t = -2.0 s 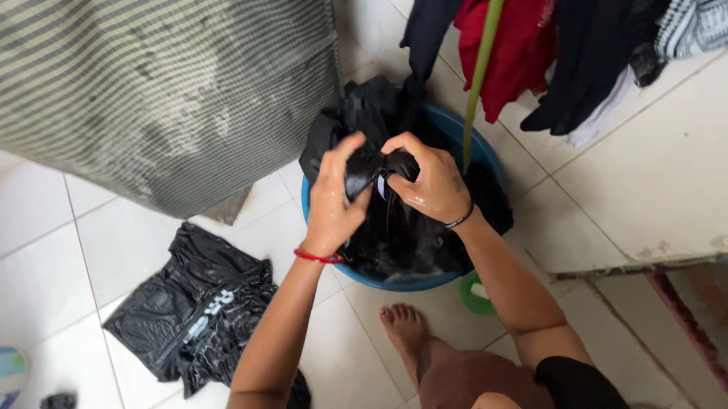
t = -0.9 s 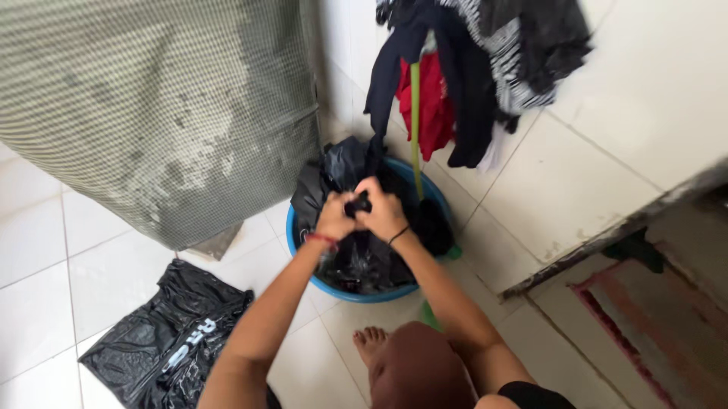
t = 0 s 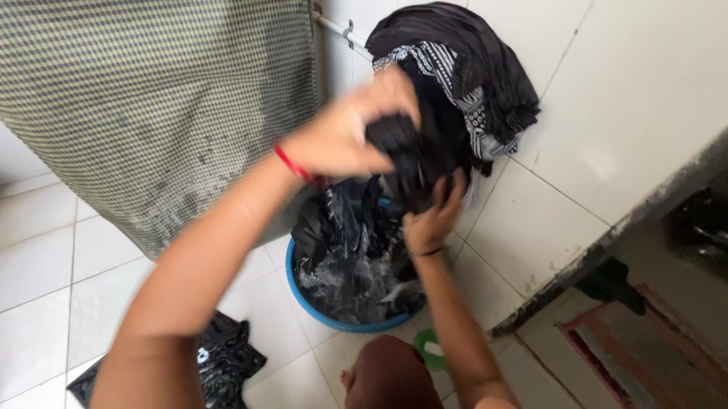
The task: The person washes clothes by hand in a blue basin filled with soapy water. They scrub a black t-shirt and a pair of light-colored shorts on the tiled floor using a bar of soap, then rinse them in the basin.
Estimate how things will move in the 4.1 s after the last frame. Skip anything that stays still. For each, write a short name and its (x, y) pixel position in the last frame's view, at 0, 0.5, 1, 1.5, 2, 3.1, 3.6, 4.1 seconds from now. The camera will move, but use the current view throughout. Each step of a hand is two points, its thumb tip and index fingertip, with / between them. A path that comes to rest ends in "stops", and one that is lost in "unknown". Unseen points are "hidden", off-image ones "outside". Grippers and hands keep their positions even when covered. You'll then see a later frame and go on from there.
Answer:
black shorts with white and red stripes: (412, 159) (478, 95) (494, 117) (514, 144) stops
black garment with maroon trim: (401, 253) (401, 253) (401, 253) (401, 253) (386, 258) (349, 178) (402, 185) hidden
right hand: (416, 194)/(446, 170) (439, 33)/(452, 37) unknown

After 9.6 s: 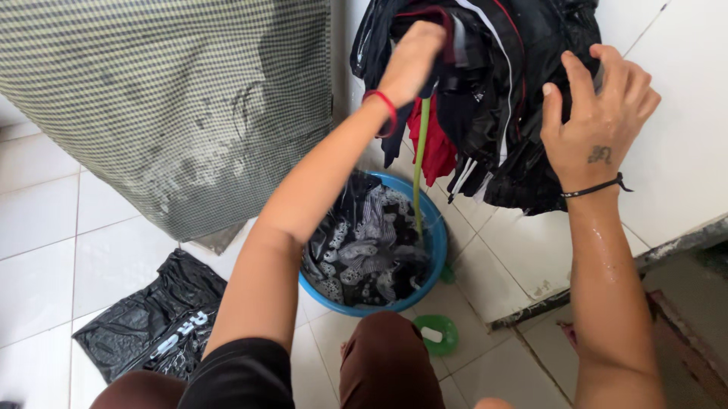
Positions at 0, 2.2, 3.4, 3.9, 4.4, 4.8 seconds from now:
black garment with maroon trim: (540, 102) (552, 100) (534, 105) (547, 88) (511, 163) (511, 163)
right hand: (557, 102)/(568, 74) (593, 52)/(587, 19) (493, 38)/(512, 12) (607, 5)/outside (580, 84)/(583, 63) (361, 243)/(359, 230)

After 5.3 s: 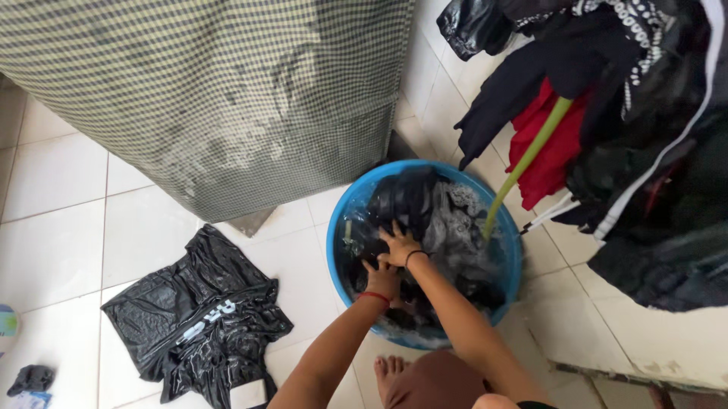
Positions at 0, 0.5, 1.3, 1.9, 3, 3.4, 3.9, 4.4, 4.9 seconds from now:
glossy black garment: (387, 222) (387, 271) (403, 278) (398, 278) (381, 282) (401, 280) (398, 250) (393, 277) (397, 321)
left hand: (403, 307)/(403, 270) (377, 292)/(376, 262) (388, 275)/(383, 250) (390, 294)/(380, 241) (361, 322)/(346, 305) (360, 294)/(358, 266) (394, 283)/(398, 252) (385, 279)/(386, 274) (364, 234)/(349, 210)
right hand: (381, 259)/(380, 228) (392, 260)/(377, 244) (414, 312)/(430, 286) (402, 236)/(400, 245) (414, 292)/(414, 293) (442, 236)/(444, 234) (408, 265)/(416, 233) (400, 265)/(409, 252) (369, 248)/(369, 197)

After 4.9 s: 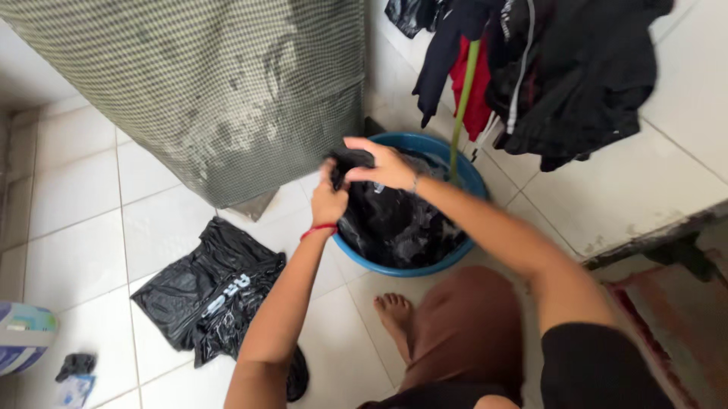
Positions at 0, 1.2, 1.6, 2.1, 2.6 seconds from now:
glossy black garment: (375, 204) (377, 115) (406, 87) (356, 111) (376, 115)
left hand: (349, 181)/(335, 165) (408, 214)/(346, 208) (301, 101)/(296, 93) (354, 5)/outside (412, 50)/(420, 26)
right hand: (353, 181)/(349, 143) (397, 50)/(402, 19) (508, 72)/(533, 36) (419, 200)/(437, 177) (367, 203)/(420, 148)

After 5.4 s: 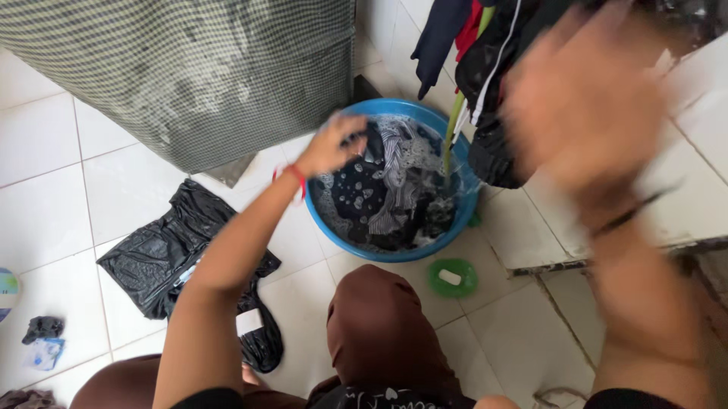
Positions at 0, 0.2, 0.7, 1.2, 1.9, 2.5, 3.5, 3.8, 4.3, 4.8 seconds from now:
dark navy garment: (358, 182) (358, 182) (363, 163) (366, 197) (370, 196) (371, 205) (395, 121) (376, 133) (382, 195) (384, 195)
grey striped garment: (400, 170) (400, 170) (400, 170) (400, 170) (400, 170) (400, 170) (377, 185) (374, 198) (329, 212) (314, 204)
left hand: (364, 146)/(365, 119) (355, 218)/(357, 198) (362, 169)/(367, 140) (361, 193)/(345, 188) (359, 213)/(364, 188) (355, 214)/(358, 198) (374, 165)/(346, 138) (331, 158)/(324, 138) (327, 203)/(319, 179) (349, 208)/(351, 197)
right hand: (462, 141)/(462, 110) (389, 230)/(384, 214) (390, 236)/(391, 225) (400, 223)/(403, 215) (398, 209)/(392, 184) (381, 221)/(387, 203) (420, 82)/(400, 71) (412, 121)/(404, 90) (427, 202)/(451, 163) (435, 186)/(437, 186)

